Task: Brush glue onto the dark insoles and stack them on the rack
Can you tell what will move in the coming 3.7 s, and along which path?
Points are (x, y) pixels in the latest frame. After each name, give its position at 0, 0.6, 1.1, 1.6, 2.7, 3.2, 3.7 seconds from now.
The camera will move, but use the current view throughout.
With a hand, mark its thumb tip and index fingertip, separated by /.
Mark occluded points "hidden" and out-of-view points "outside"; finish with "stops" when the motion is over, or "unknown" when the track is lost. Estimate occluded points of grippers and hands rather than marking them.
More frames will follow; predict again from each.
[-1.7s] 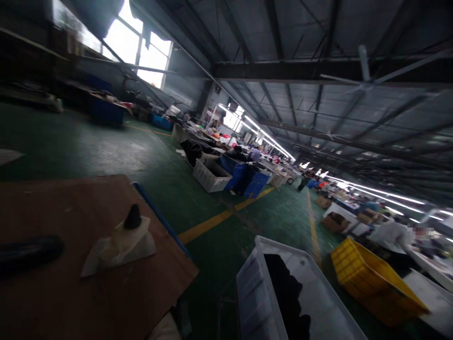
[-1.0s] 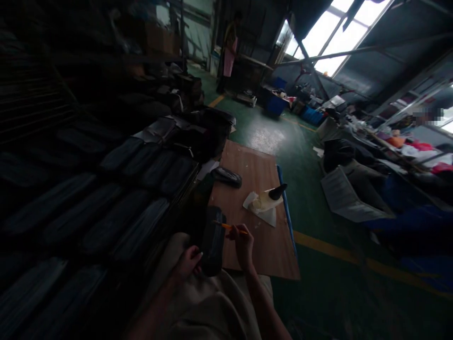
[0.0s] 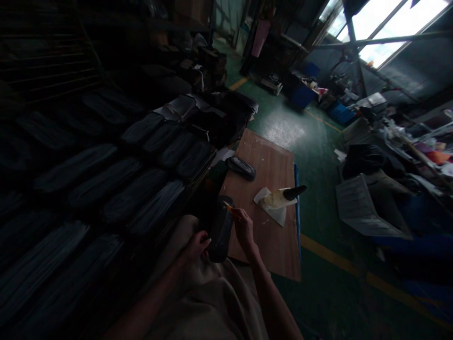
orange-handled glue brush: (233, 210) (223, 245) (234, 225) (225, 236) (231, 252) (242, 219) (231, 246)
right hand: (233, 215)/(230, 213) (227, 249)/(225, 247) (239, 226)/(236, 226) (230, 238)/(226, 238) (242, 251)/(238, 253) (247, 225)/(244, 223) (237, 243)/(234, 245)

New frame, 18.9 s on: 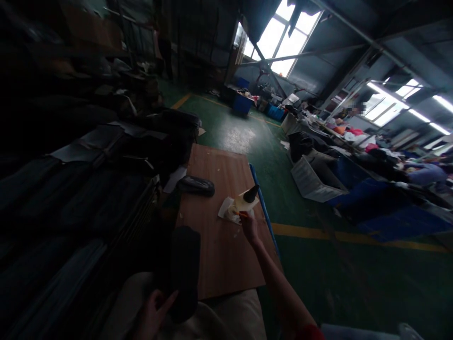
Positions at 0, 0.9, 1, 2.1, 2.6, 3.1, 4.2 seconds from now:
orange-handled glue brush: (241, 214) (238, 218) (239, 219) (239, 221) (227, 239) (215, 249) (194, 244)
left hand: (178, 290)/(165, 302) (177, 285)/(168, 299) (177, 284)/(169, 299) (176, 284)/(169, 297) (177, 284)/(168, 295) (171, 289)/(165, 299) (168, 298)/(161, 305)
right hand: (241, 214)/(239, 213) (238, 221)/(236, 219) (240, 221)/(237, 219) (246, 218)/(245, 222) (235, 245)/(234, 245) (223, 252)/(220, 247) (201, 255)/(195, 248)

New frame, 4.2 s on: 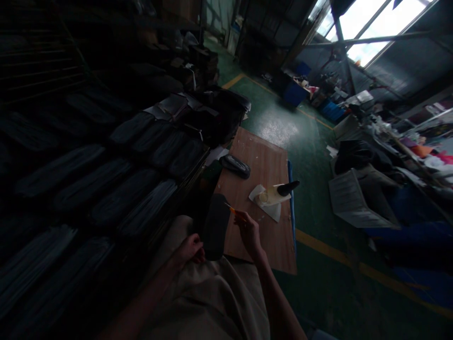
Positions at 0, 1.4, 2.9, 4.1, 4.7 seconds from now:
orange-handled glue brush: (234, 211) (226, 229) (224, 212) (228, 207) (229, 219)
right hand: (238, 221)/(234, 213) (230, 240)/(225, 235) (230, 217)/(225, 214) (233, 214)/(228, 209) (237, 224)/(231, 220)

